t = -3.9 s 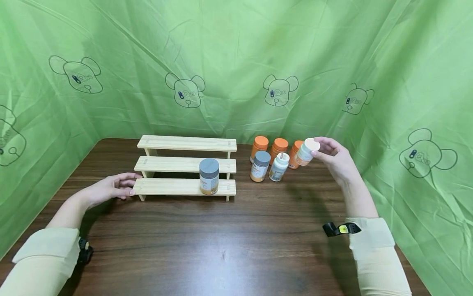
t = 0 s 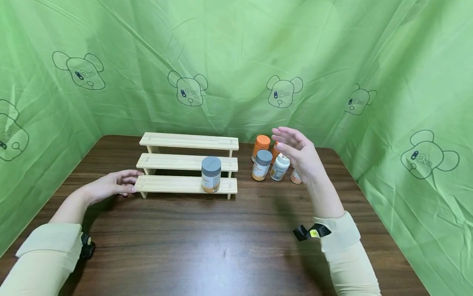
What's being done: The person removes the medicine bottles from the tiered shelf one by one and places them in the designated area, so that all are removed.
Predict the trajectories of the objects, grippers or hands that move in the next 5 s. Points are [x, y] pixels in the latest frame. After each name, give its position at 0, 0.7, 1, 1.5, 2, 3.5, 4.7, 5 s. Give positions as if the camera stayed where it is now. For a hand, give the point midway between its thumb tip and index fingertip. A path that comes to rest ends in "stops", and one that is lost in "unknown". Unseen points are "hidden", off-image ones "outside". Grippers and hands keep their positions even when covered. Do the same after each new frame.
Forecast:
gray-capped bottle with white and orange label: [211, 174] [211, 174] [211, 174] [211, 174] [211, 174] [220, 172] [255, 173] [260, 176]
right hand: [278, 136] [247, 144] [235, 150] [219, 158] [209, 164] [217, 162] [257, 165] [262, 168]

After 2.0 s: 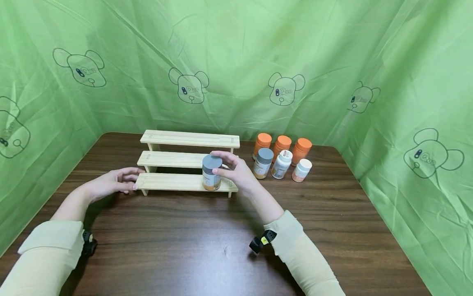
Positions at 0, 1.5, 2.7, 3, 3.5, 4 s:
gray-capped bottle with white and orange label: [212, 173] [221, 170] [256, 172] [262, 174] [264, 179] [265, 180]
right hand: [210, 162] [218, 160] [258, 163] [264, 167] [266, 173] [266, 173]

